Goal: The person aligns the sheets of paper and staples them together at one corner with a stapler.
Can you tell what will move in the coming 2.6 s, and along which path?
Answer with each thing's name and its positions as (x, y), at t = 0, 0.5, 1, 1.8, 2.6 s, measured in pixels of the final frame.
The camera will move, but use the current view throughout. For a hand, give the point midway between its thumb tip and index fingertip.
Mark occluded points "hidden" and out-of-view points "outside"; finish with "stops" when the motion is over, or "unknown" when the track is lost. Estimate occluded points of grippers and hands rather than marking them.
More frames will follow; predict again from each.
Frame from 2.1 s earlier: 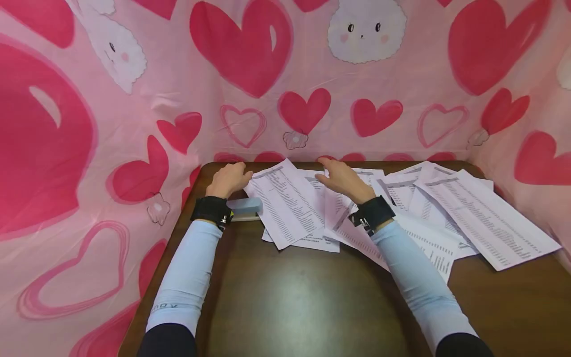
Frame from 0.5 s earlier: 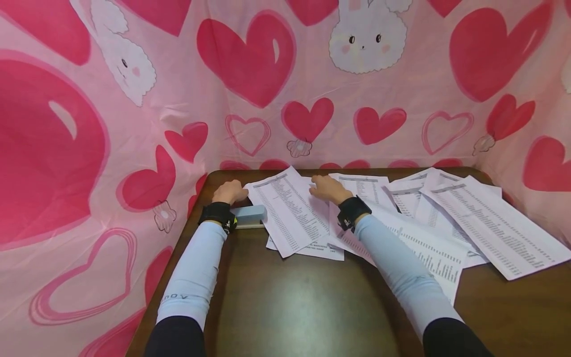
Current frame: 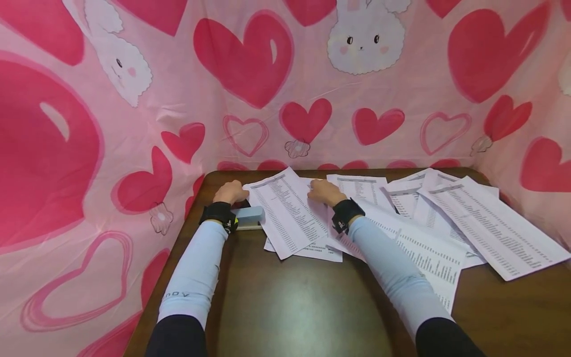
printed paper sheet: (286, 212) (287, 211) (289, 205) (291, 187) (302, 172)
left hand: (239, 195) (241, 193) (243, 187) (245, 168) (255, 145)
right hand: (307, 193) (309, 195) (311, 189) (313, 174) (333, 171)

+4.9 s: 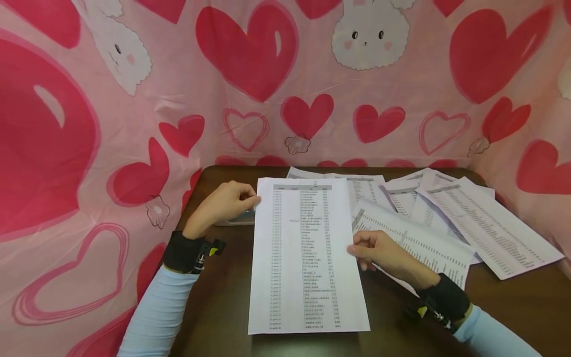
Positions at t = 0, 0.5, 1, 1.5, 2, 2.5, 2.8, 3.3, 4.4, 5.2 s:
printed paper sheet: (306, 248) (308, 268) (306, 278) (305, 284) (302, 287) (302, 289) (302, 288) (304, 293) stops
left hand: (252, 205) (252, 225) (252, 237) (254, 246) (255, 249) (255, 252) (255, 254) (252, 251) (309, 252) (345, 271)
right hand: (346, 255) (348, 271) (347, 281) (346, 288) (343, 292) (342, 291) (342, 292) (342, 290) (374, 231) (387, 214)

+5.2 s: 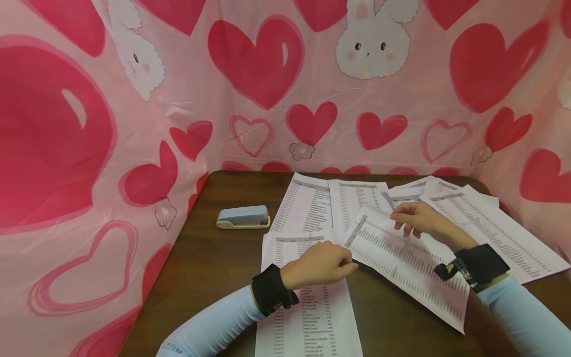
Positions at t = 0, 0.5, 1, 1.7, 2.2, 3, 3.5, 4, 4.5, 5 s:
printed paper sheet: (408, 256) (408, 256) (408, 256) (409, 259) (408, 257) (412, 254) (413, 253) (408, 247) (390, 245) (372, 241)
left hand: (348, 273) (365, 291) (378, 291) (384, 291) (385, 289) (390, 280) (385, 280) (376, 264) (350, 254) (325, 246)
right hand: (390, 219) (389, 216) (391, 216) (395, 220) (395, 222) (406, 218) (410, 216) (413, 210) (407, 211) (395, 210)

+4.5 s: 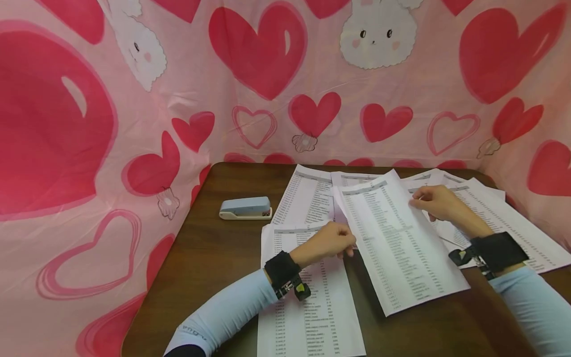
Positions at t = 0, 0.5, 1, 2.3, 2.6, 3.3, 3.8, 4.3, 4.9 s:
printed paper sheet: (392, 238) (374, 234) (352, 239) (314, 266) (310, 272) (306, 282) stops
left hand: (351, 247) (327, 238) (299, 240) (265, 264) (259, 271) (257, 280) (256, 285) (263, 264) (287, 247)
right hand: (410, 204) (397, 203) (379, 210) (344, 237) (338, 244) (336, 254) (335, 256) (342, 249) (375, 220)

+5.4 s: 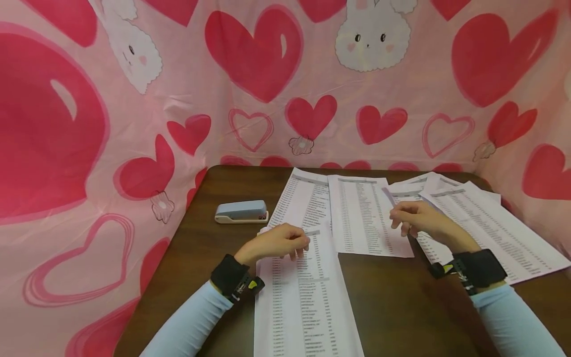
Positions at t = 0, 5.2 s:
printed paper sheet: (492, 228) (473, 227)
left hand: (305, 249) (464, 261)

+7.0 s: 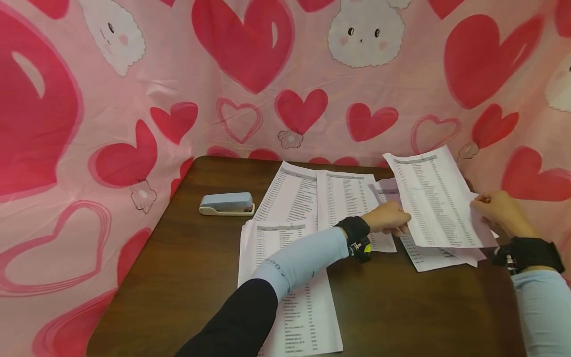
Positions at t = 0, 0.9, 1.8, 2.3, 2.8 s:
printed paper sheet: (435, 197) (413, 189) (382, 188) (365, 192) (351, 194)
left hand: (406, 225) (382, 215) (344, 215) (327, 219) (309, 222)
right hand: (476, 204) (449, 195) (417, 196) (398, 201) (385, 206)

